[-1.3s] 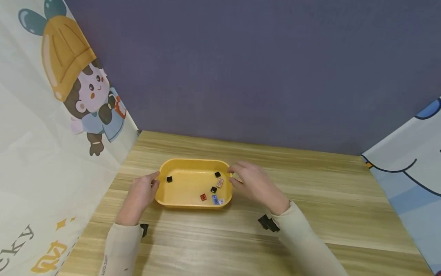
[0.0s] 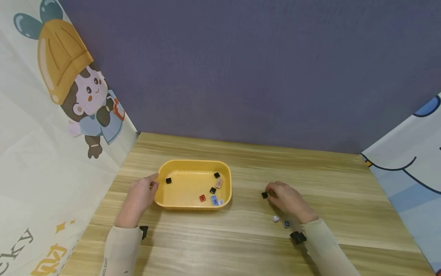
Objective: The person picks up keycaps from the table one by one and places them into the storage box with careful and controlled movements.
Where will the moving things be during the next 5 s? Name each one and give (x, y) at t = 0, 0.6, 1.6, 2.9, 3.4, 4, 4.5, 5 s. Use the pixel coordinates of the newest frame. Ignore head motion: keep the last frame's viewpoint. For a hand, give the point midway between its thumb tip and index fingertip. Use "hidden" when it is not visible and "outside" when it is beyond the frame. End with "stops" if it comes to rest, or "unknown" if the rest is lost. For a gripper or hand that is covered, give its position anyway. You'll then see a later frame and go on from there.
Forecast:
black keycap: (265, 195) (264, 195) (252, 183) (201, 190) stops
right hand: (269, 197) (268, 196) (255, 186) (211, 169) (251, 185) (282, 215) (292, 228) (291, 228)

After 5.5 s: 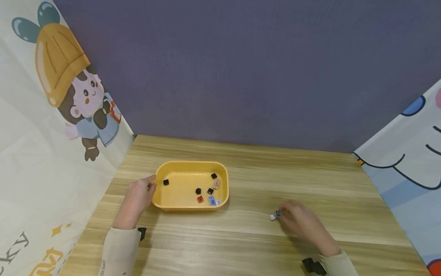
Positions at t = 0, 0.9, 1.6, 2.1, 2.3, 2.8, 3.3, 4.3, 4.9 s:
dark blue keycap: (278, 214) (226, 180) (220, 197) stops
white keycap: (273, 218) (273, 218) (273, 218) (273, 218) (273, 218) hidden hidden (271, 215) (241, 186)
right hand: (283, 217) (229, 182) (231, 180) (259, 194) (267, 203) (276, 217) (277, 222) (274, 219) (242, 189)

